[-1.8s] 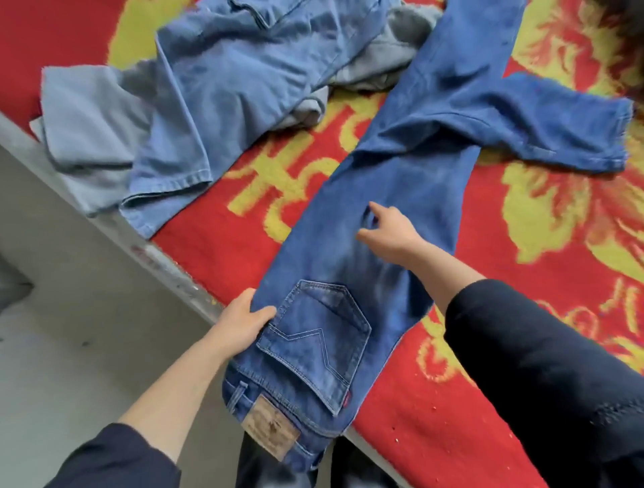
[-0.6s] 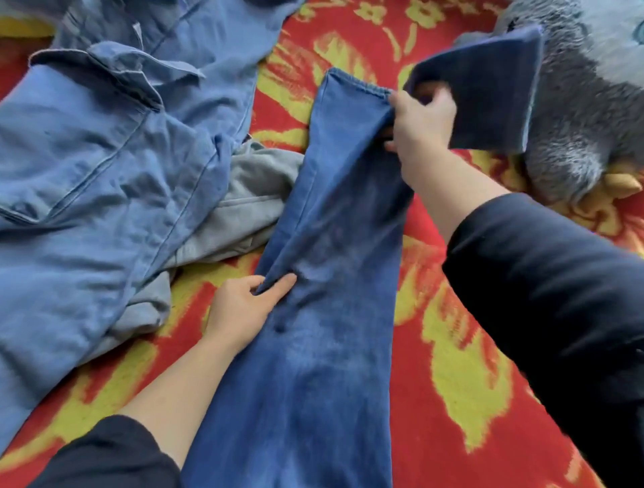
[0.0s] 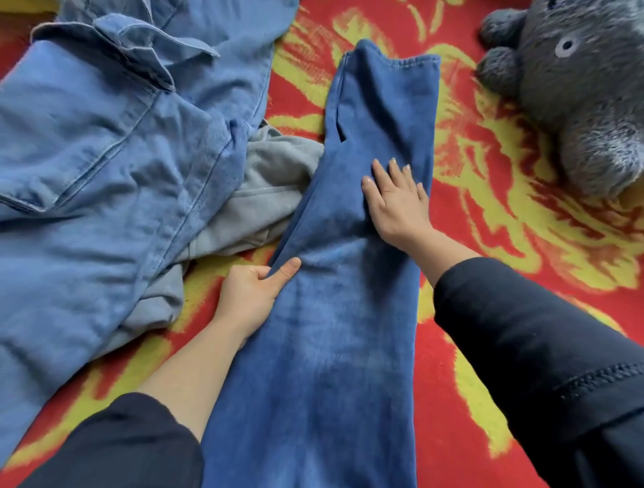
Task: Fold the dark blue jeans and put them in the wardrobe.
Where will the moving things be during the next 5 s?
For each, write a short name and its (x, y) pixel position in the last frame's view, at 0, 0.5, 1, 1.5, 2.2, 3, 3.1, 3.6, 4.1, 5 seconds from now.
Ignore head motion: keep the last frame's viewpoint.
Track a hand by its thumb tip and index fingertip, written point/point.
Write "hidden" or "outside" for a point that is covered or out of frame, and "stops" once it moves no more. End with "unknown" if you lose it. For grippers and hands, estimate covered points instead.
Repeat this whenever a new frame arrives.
dark blue jeans: (342, 282) (321, 355) (302, 417) outside outside (388, 459) (389, 449) (381, 412) (393, 450) outside
left hand: (299, 258)/(284, 292) (229, 439)/(224, 453) outside outside unknown
right hand: (367, 179)/(376, 160) (334, 441)/(364, 380) outside outside unknown

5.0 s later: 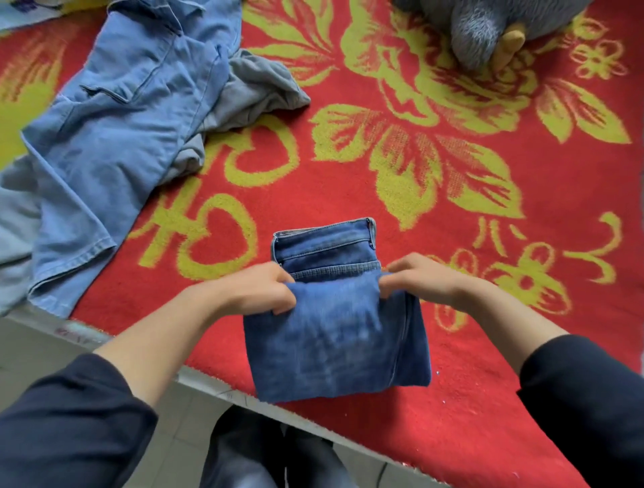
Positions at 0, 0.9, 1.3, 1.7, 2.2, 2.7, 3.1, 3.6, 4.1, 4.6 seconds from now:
dark blue jeans: (335, 322) (333, 298) (330, 307) (327, 370) outside hidden hidden outside outside outside
left hand: (280, 307)/(278, 304) (321, 259)/(305, 219) (302, 268)/(301, 238) (294, 348)/(294, 306) outside outside unknown
right hand: (379, 292)/(391, 295) (349, 258)/(338, 204) (345, 271)/(335, 232) (349, 325)/(332, 299) outside outside unknown

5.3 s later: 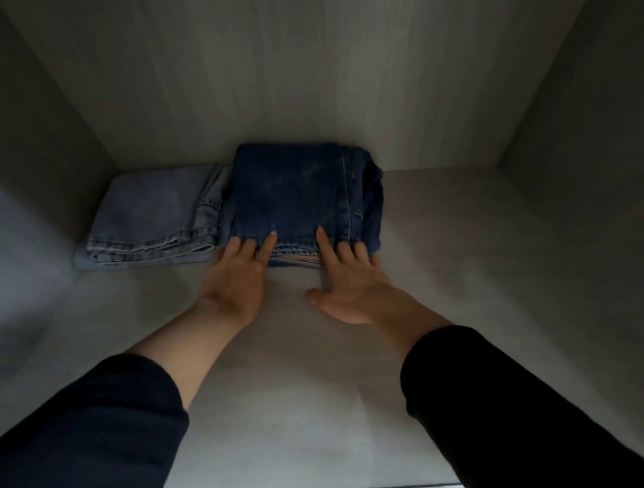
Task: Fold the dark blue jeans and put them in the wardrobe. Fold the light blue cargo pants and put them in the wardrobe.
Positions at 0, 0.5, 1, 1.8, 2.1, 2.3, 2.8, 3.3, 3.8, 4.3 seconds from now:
left hand: (254, 268)/(269, 217) (276, 349)/(284, 268) unknown
right hand: (304, 288)/(319, 221) (372, 373)/(394, 277) unknown

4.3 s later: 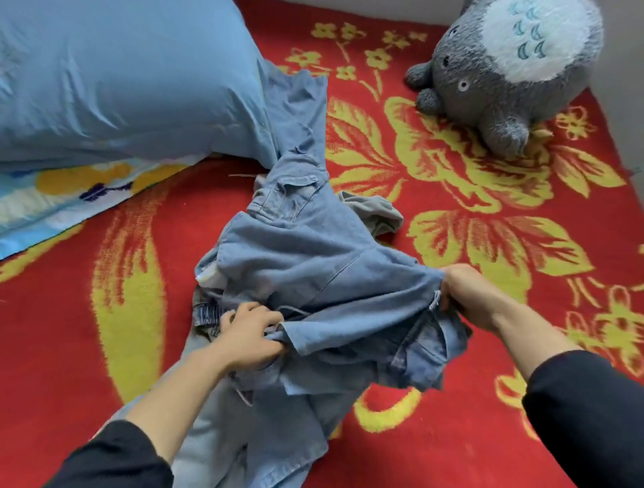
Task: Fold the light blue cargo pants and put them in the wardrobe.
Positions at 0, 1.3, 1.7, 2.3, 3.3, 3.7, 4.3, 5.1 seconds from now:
light blue cargo pants: (317, 282) (335, 264) (486, 187) outside outside (554, 251) (485, 346) (482, 367)
left hand: (287, 345)/(285, 335) (249, 362)/(243, 354) (462, 54)/(461, 62) unknown
right hand: (442, 299)/(432, 294) (459, 382)/(452, 390) outside unknown

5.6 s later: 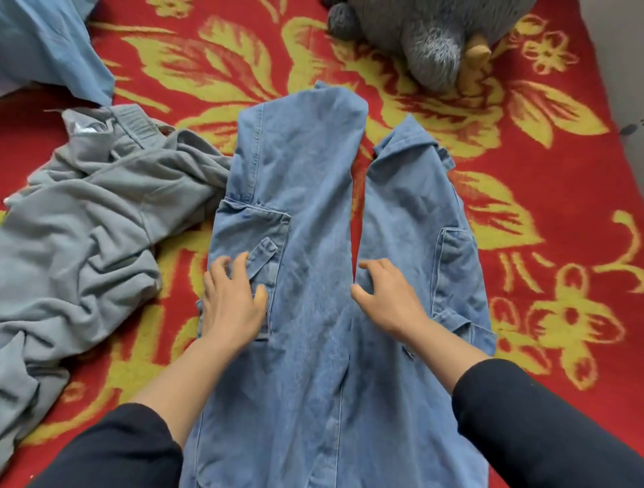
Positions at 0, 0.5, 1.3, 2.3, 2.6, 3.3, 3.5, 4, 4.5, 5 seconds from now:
light blue cargo pants: (337, 302) (325, 257) (331, 257) (343, 254) (345, 250) (332, 254) (336, 276) (334, 349) (346, 374) (271, 355)
left hand: (258, 282)/(241, 251) (254, 219)/(263, 203) (283, 181)/(274, 194) (387, 169)/(370, 135) (380, 175)/(383, 176) (373, 243)/(381, 221) (379, 304)/(380, 266) outside/(438, 469) outside outside
right hand: (352, 282)/(358, 264) (323, 169)/(350, 164) (326, 171)/(340, 179) (410, 217)/(401, 199) (408, 202)/(408, 184) (448, 212)/(456, 214) (441, 247)/(445, 258) (469, 331)/(473, 335) (458, 322)/(468, 324) (250, 354)/(252, 313)

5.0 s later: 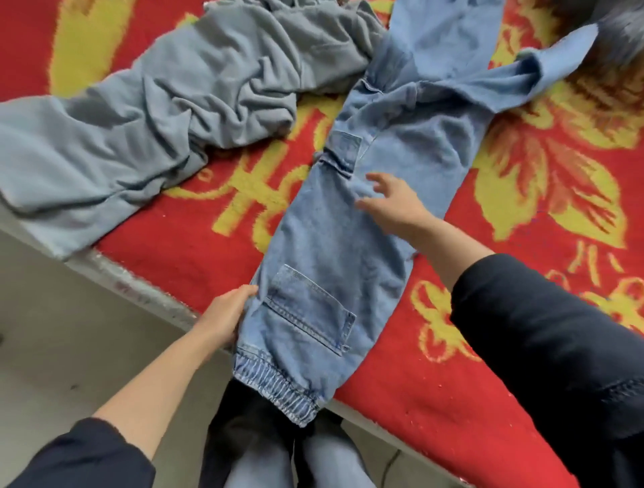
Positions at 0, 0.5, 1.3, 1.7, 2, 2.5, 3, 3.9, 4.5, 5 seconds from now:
light blue cargo pants: (362, 216) (371, 199) (381, 217) (400, 186) (403, 174) (406, 127) (392, 153) (355, 256) (346, 397) (402, 337)
left hand: (259, 293)/(262, 304) (280, 280)/(256, 260) (320, 231)/(316, 193) (411, 168)/(419, 134) (418, 161)/(424, 146) (359, 104)/(366, 113) (376, 136)/(350, 105) (272, 372)/(262, 353) outside (303, 426)/(305, 428)
right hand: (355, 201)/(363, 176) (373, 270)/(405, 272) (442, 229)/(448, 231) (506, 141)/(535, 129) (523, 109)/(530, 109) outside (423, 121)/(439, 102) (336, 391)/(359, 391) outside (435, 449)/(428, 478)

